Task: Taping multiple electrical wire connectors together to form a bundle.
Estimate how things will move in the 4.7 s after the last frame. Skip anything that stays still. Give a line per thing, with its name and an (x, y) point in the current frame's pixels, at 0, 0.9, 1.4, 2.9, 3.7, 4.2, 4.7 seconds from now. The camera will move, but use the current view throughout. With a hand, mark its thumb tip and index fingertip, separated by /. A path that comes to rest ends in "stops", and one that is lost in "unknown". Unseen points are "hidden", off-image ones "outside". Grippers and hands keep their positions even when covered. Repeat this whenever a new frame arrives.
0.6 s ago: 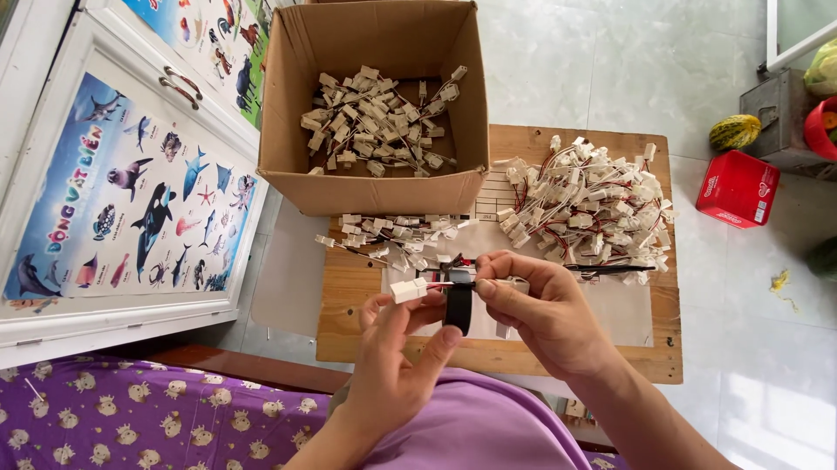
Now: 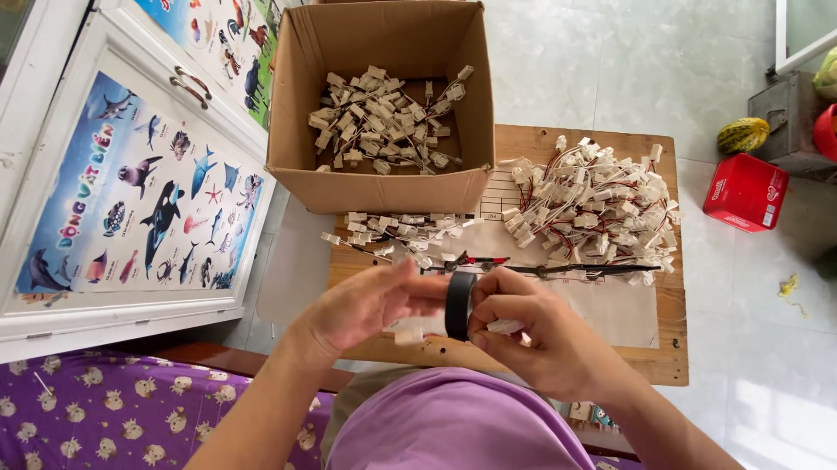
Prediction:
black electrical tape roll: (459, 305) (456, 293) (465, 301) (437, 295) (451, 243) (438, 243) (332, 210)
wire bundle with white connectors: (468, 326) (460, 288) (494, 278) (470, 274) (477, 277) (467, 271) (369, 231)
left hand: (419, 278)/(457, 287) (466, 318)/(453, 300) (482, 312)/(459, 303) (435, 272)/(450, 271) (486, 268)/(464, 227) (480, 259)/(456, 229) (366, 213)/(345, 199)
right hand: (478, 342)/(476, 339) (486, 308)/(472, 272) (508, 264)/(495, 267) (481, 305)/(475, 296) (494, 301)/(481, 296) (467, 311)/(478, 285) (541, 215)/(527, 199)

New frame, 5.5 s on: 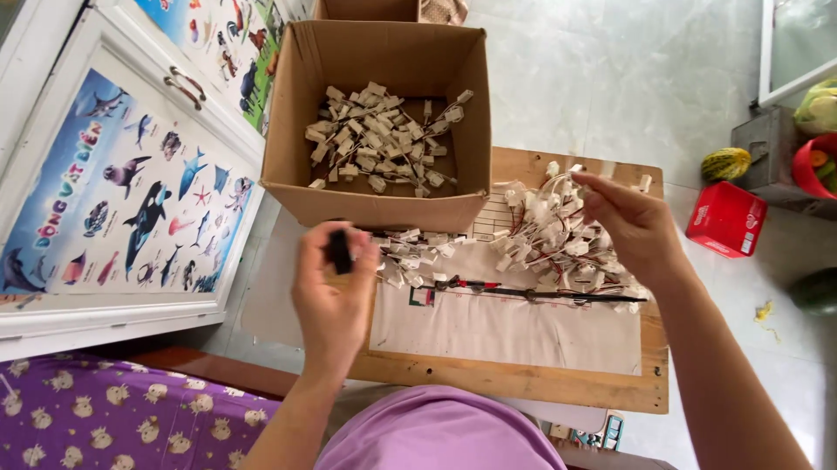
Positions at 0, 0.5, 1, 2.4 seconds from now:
black electrical tape roll: (339, 251) (521, 286) (421, 277) (474, 311)
wire bundle with white connectors: (574, 189) (549, 296) (459, 286) (468, 293)
left hand: (365, 244)/(340, 226) (549, 300)/(544, 272) (445, 283)/(437, 264) (476, 312)/(414, 258)
right hand: (582, 207)/(571, 186) (561, 303)/(554, 277) (474, 292)/(470, 283) (492, 303)/(486, 292)

